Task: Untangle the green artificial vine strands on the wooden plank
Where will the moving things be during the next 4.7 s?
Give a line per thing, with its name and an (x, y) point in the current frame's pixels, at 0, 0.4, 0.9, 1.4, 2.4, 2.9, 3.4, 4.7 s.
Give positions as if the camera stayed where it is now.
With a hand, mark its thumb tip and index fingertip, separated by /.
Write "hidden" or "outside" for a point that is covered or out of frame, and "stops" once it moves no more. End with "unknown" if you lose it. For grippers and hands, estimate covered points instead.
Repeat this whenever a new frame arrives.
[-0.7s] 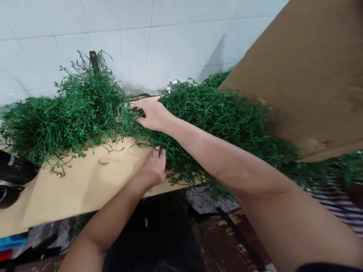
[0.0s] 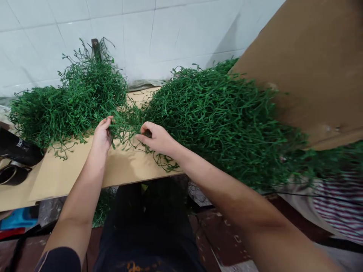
small tangle of green artificial vine strands: (128, 125) (124, 124) (128, 130) (142, 125) (148, 124) (145, 126) (148, 125) (131, 125)
left hand: (111, 119)/(112, 117) (106, 113)/(107, 113) (117, 117)/(118, 117) (129, 116)/(128, 110) (141, 117)/(134, 124) (141, 126)/(135, 119) (148, 128)/(137, 141) (122, 97)/(118, 106)
right hand: (135, 136)/(143, 136) (143, 137)/(142, 133) (127, 116)/(128, 122) (152, 100)/(153, 114) (148, 119)/(150, 108) (145, 119)/(146, 117) (148, 103)/(149, 108) (138, 114)/(142, 115)

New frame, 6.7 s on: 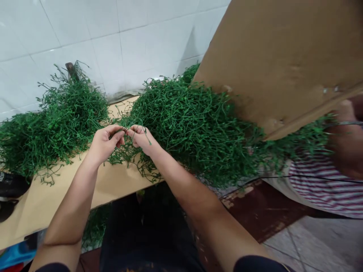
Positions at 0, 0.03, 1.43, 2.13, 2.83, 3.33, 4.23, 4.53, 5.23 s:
small tangle of green artificial vine strands: (125, 142) (125, 142) (115, 147) (117, 146) (126, 150) (131, 154) (135, 151) (134, 152) (139, 153)
left hand: (126, 132)/(125, 135) (126, 134)/(123, 136) (108, 125)/(105, 134) (98, 109)/(96, 119) (130, 131)/(132, 128) (142, 141)/(136, 141) (147, 99)/(144, 114) (103, 83)/(105, 98) (147, 138)/(148, 133)
right hand: (122, 130)/(129, 135) (121, 131)/(129, 136) (118, 140)/(126, 151) (126, 138)/(127, 148) (132, 139)/(131, 142) (141, 133)/(147, 141) (145, 129)/(147, 143) (141, 149)/(145, 161) (158, 125)/(148, 132)

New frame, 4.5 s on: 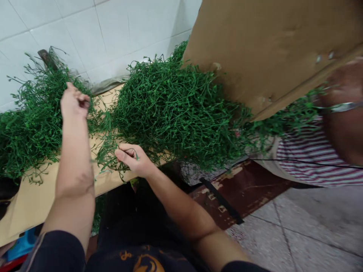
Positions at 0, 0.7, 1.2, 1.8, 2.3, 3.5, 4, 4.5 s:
small tangle of green artificial vine strands: (111, 147) (121, 146) (116, 144) (110, 141) (110, 140) (110, 137) (108, 145) (109, 146)
left hand: (74, 72)/(80, 90) (127, 129)/(130, 124) (101, 141)/(103, 148) (92, 147)/(94, 158) (73, 135)/(81, 141) (111, 157)/(113, 157) (108, 157)/(107, 148) (110, 145)/(110, 145)
right hand: (116, 143)/(125, 154) (137, 115)/(129, 123) (125, 113)/(127, 126) (113, 106)/(121, 122) (124, 128)/(120, 126) (106, 138)/(109, 137) (108, 143)/(114, 142) (106, 143)/(117, 144)

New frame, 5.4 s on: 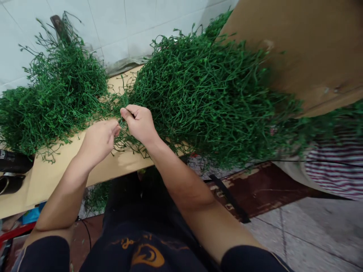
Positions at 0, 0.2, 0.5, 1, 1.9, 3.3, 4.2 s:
small tangle of green artificial vine strands: (123, 127) (120, 130) (118, 133) (120, 134) (117, 131) (119, 133) (122, 131)
left hand: (116, 130)/(114, 138) (106, 127)/(104, 139) (101, 120)/(102, 131) (117, 129)/(113, 137) (109, 135)/(109, 145) (109, 123)/(112, 126) (119, 143)/(124, 149)
right hand: (118, 109)/(129, 122) (107, 107)/(120, 121) (113, 129)/(119, 129) (114, 122)/(121, 129) (115, 112)/(125, 125) (113, 119)/(118, 122) (217, 24)/(196, 61)

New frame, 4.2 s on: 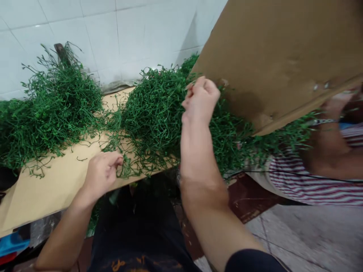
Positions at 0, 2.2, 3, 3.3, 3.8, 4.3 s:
small tangle of green artificial vine strands: (118, 144) (110, 148) (126, 140) (129, 141) (130, 125) (137, 135)
right hand: (191, 68)/(178, 90) (108, 177)/(108, 163) (141, 108)/(140, 123) (159, 106)/(161, 105) (145, 120)/(145, 128) (146, 121)/(150, 131)

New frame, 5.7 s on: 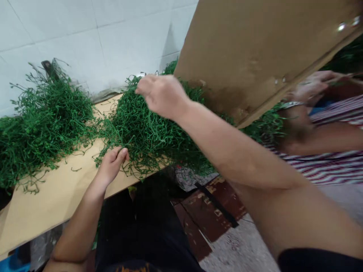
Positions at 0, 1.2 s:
left hand: (128, 151)/(125, 162) (136, 147)/(130, 162)
right hand: (149, 87)/(148, 92) (147, 83)/(145, 99)

